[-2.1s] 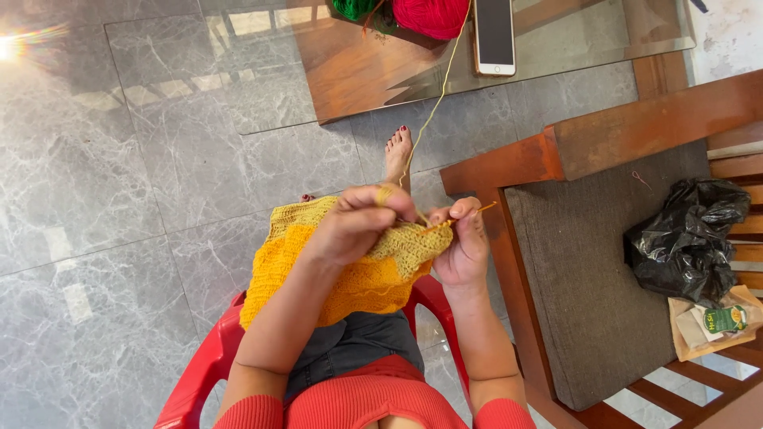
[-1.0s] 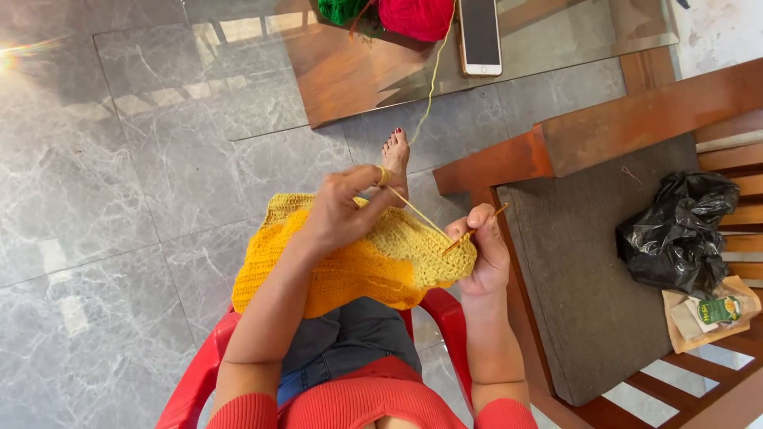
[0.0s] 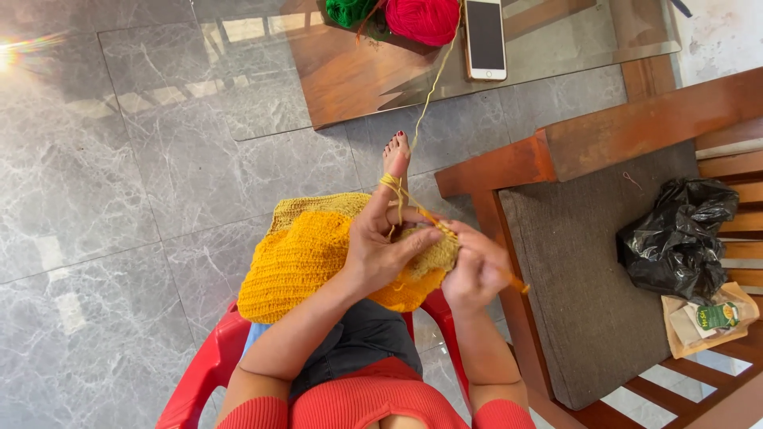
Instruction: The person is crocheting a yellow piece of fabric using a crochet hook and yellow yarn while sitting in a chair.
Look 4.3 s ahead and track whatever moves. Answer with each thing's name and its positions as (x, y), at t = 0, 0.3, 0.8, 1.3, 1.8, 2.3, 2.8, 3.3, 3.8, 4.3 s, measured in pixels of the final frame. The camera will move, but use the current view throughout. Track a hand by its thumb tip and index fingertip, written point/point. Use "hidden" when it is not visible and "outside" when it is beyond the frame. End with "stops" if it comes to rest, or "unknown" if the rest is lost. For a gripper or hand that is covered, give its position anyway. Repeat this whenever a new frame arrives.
yellow crocheted fabric: (322, 253) (321, 254) (314, 251) (307, 250) (300, 250) (312, 249) (303, 256) stops
orange crochet hook: (467, 244) (457, 237) (475, 248) (488, 262) (495, 249) (465, 225) (456, 205) (470, 209) (441, 239) (469, 249)
left hand: (437, 243)/(407, 164) (438, 235)/(403, 157) (426, 235)/(397, 152) (417, 244)/(416, 184) (416, 269)/(436, 208) (427, 233)/(414, 177) (414, 230)/(405, 172) (404, 233)/(407, 203) (401, 212)/(400, 181) (403, 224)/(396, 195)
right hand: (466, 245)/(462, 236) (454, 239)/(447, 226) (476, 255)/(461, 242) (489, 272)/(473, 258) (501, 255)/(478, 250) (469, 228)/(455, 221) (474, 209)/(459, 202) (478, 206)/(462, 205) (422, 230)/(421, 214) (465, 250)/(451, 238)

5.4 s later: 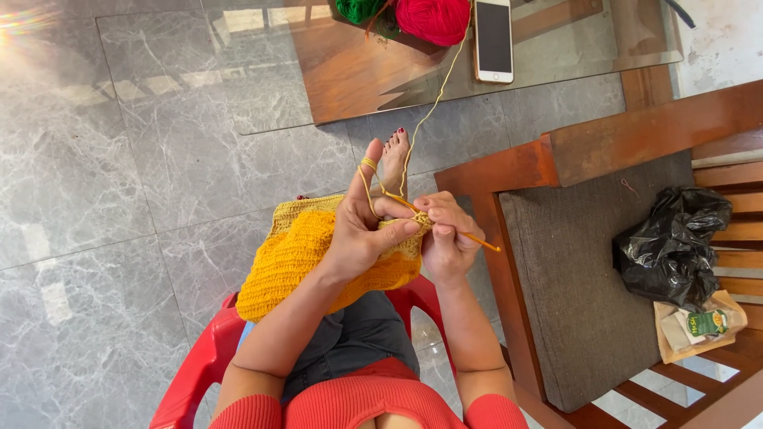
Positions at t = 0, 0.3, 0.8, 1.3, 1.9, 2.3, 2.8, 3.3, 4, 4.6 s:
orange crochet hook: (441, 223) (471, 226) (481, 227) (479, 223) (460, 225) (436, 232) (459, 233) (474, 240) (473, 216) (473, 228)
left hand: (419, 228)/(376, 145) (416, 228)/(387, 148) (410, 237)/(410, 181) (411, 232)/(407, 178) (420, 220)/(396, 143) (423, 228)/(399, 169) (412, 222)/(385, 157) (404, 230)/(398, 176) (418, 249)/(418, 192) (402, 248)/(420, 202)
right hand: (443, 228)/(427, 215) (474, 229)/(456, 220) (490, 228)/(472, 222) (488, 221)/(471, 217) (464, 224)/(449, 218) (420, 231)/(422, 218) (456, 237)/(441, 220) (473, 244)/(456, 230) (487, 213)/(468, 210) (482, 229)/(461, 226)

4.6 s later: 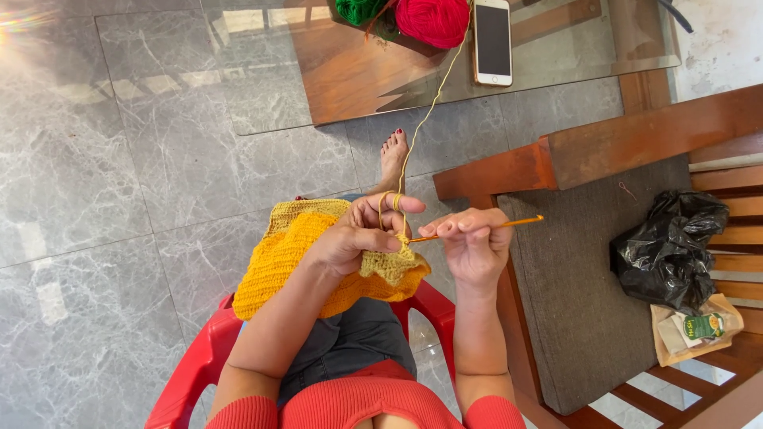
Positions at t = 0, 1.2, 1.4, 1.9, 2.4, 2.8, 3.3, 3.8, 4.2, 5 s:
yellow crocheted fabric: (300, 250) (347, 293) (347, 294) (302, 256) (314, 259) (313, 258) (302, 259) (308, 255) stops
orange crochet hook: (472, 229) (478, 265) (479, 247) (473, 244) (460, 258) (478, 238) (476, 229) (467, 272) (439, 242) (446, 241)
yellow yarn strand: (417, 130) (439, 132) (426, 132) (437, 133) (416, 129) (425, 133) (412, 130) (407, 127) (432, 128) (421, 129)
left hand: (402, 248)/(419, 202) (409, 296)/(402, 147) (419, 262)/(372, 137) (386, 311)/(401, 163) (435, 277)/(402, 181) (430, 256)/(396, 157) (416, 255)/(400, 170) (407, 227)/(407, 190) (410, 233)/(390, 159) (415, 236)/(403, 174)
right hand: (481, 230)/(460, 227) (490, 261)/(468, 269) (492, 241)/(472, 249) (486, 238)/(468, 245) (446, 266)/(455, 245) (502, 243)/(483, 235) (495, 226)/(477, 228) (452, 260)/(449, 250) (445, 267)/(440, 246) (438, 244)/(431, 231)

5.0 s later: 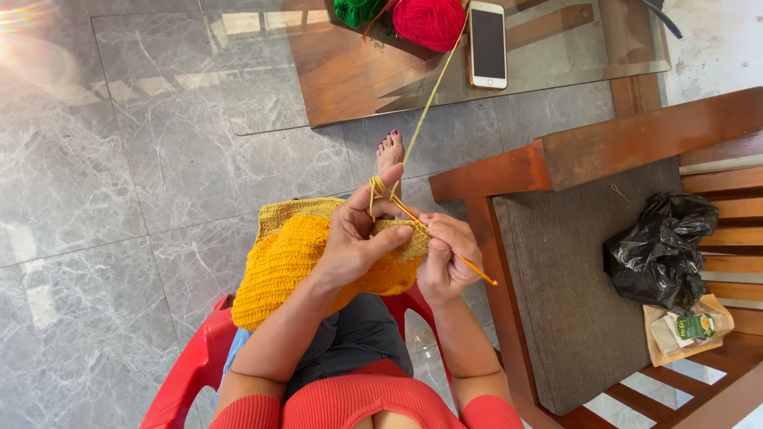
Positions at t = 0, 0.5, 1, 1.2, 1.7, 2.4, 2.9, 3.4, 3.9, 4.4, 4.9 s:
yellow crocheted fabric: (305, 253) (302, 252) (299, 253) (300, 253) (333, 282) (339, 281) (314, 255) (308, 254) (301, 255) (292, 254) (310, 255)
orange crochet hook: (444, 240) (448, 236) (485, 253) (475, 237) (467, 227) (465, 253) (451, 262) (461, 239) (483, 248) (479, 245) (439, 237)
yellow yarn strand: (418, 129) (424, 129) (423, 131) (429, 131) (394, 124) (411, 124) (427, 130) (422, 131) (424, 132) (426, 134) (408, 130)
left hand: (413, 234)/(400, 173) (409, 232)/(391, 168) (408, 243)/(412, 198) (408, 248)/(413, 208) (406, 235)/(388, 230) (371, 217)/(376, 226) (429, 239)/(373, 148) (418, 243)/(383, 155) (408, 253)/(404, 181) (396, 278)/(421, 215) (426, 236)/(400, 169)
right hand: (435, 242)/(429, 229) (446, 240)/(430, 225) (487, 252)/(471, 251) (486, 240)/(466, 240) (479, 222)/(461, 226) (476, 246)/(456, 252) (445, 251)/(443, 245) (468, 242)/(448, 232) (488, 251)/(468, 243) (488, 248)/(465, 247) (443, 237)/(426, 230)

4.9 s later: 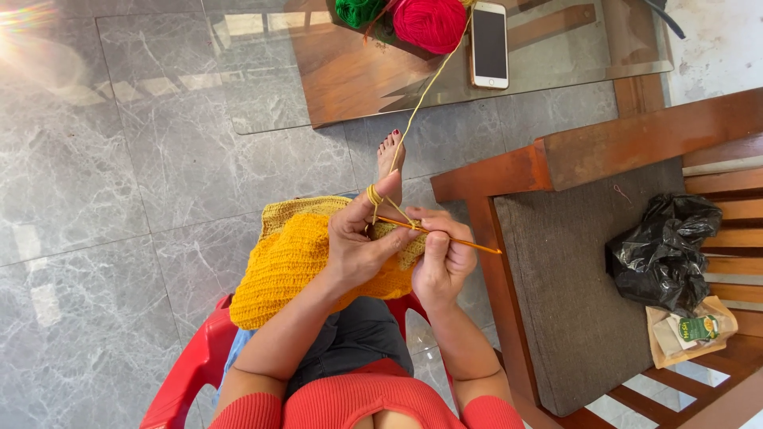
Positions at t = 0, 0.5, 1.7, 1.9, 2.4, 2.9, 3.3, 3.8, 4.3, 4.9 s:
orange crochet hook: (439, 235) (450, 256) (432, 262) (449, 252) (469, 229) (445, 234) (437, 230) (478, 249) (444, 237) (446, 234)
yellow yarn strand: (408, 129) (421, 129) stops
left hand: (425, 234)/(399, 167) (420, 240)/(411, 182) (414, 229)/(401, 180) (409, 232)/(403, 189) (410, 235)/(404, 205) (415, 233)/(388, 163) (413, 234)/(379, 156) (410, 246)/(403, 173) (413, 228)/(386, 164) (410, 229)/(382, 160)
right hand: (443, 235)/(426, 228) (448, 243)/(440, 237) (416, 259)/(421, 242) (444, 258)/(436, 241) (483, 230)/(465, 230) (434, 236)/(428, 226) (434, 235)/(418, 222) (476, 250)/(462, 242) (437, 240)/(426, 229) (440, 240)/(427, 222)

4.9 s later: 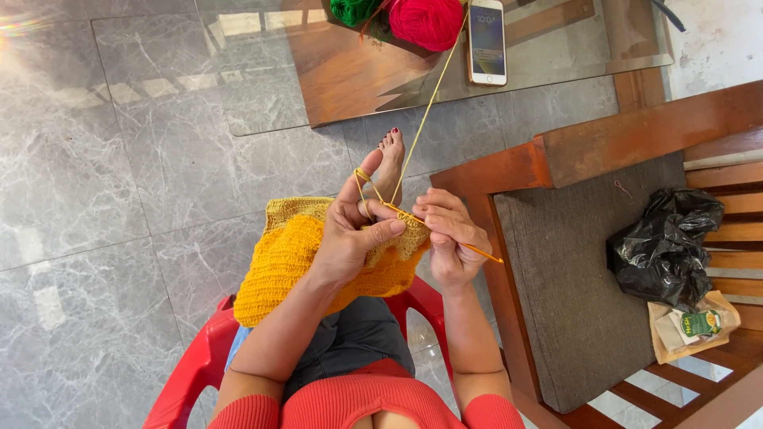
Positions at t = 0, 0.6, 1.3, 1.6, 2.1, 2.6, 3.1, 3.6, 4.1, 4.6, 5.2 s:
yellow crocheted fabric: (303, 253) (289, 250) (304, 254) (300, 253) (289, 250) (288, 251) (337, 291) (387, 285) (320, 265) (305, 262) (298, 257)
orange crochet hook: (444, 234) (469, 257) (471, 265) (470, 267) (472, 263) (471, 255) (460, 231) (492, 295) (467, 279) (473, 234) (478, 241)
yellow yarn strand: (420, 129) (424, 131) (422, 129) (424, 131) (429, 132) (427, 132) (407, 137) (422, 151) (435, 133) (423, 131) (416, 131)
left hand: (407, 229)/(378, 159) (392, 258)/(408, 190) (412, 247)/(397, 176) (408, 246)/(401, 182) (391, 258)/(414, 213) (388, 255)/(409, 215) (396, 257)/(398, 223) (376, 342)/(404, 290) (440, 262)/(396, 154) (423, 265)/(408, 182) (404, 255)/(406, 194)
right hand: (437, 240)/(424, 222) (468, 263)/(445, 251) (461, 271)/(448, 255) (460, 273)/(448, 256) (469, 269)/(450, 258) (470, 261)/(451, 254) (464, 230)/(447, 232) (505, 286)/(483, 292) (456, 269)/(460, 265) (499, 229)/(482, 227) (485, 240)/(469, 237)

